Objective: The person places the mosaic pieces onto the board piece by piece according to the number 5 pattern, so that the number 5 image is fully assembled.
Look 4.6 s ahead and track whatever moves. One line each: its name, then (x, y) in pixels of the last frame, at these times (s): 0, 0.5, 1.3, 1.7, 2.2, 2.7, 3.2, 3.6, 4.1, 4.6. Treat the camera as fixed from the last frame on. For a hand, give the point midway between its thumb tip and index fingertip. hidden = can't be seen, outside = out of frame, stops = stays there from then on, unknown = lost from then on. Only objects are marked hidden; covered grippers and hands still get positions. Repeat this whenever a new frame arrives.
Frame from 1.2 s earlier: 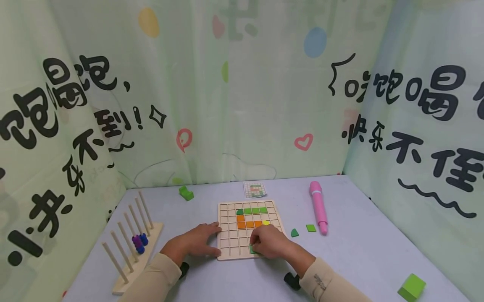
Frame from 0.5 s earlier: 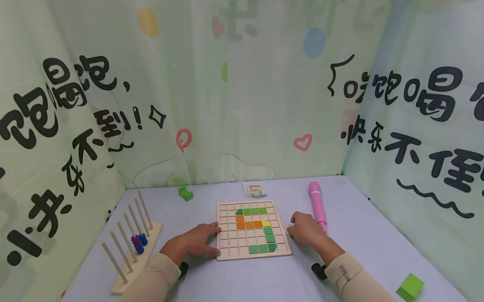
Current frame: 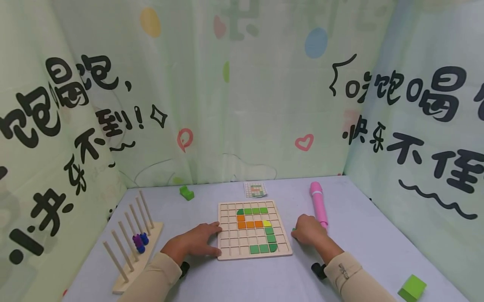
dark green rounded mosaic piece: (293, 234) (292, 229) (247, 244) (244, 248) stops
light green square mosaic piece: (311, 228) (311, 228) (311, 228) (311, 228) (311, 228) (311, 228) (307, 231) (304, 232) (300, 233) hidden
right hand: (301, 232) (298, 227) (255, 243) (251, 246) (251, 246) (273, 230) (311, 224) (310, 231) (305, 231) unknown

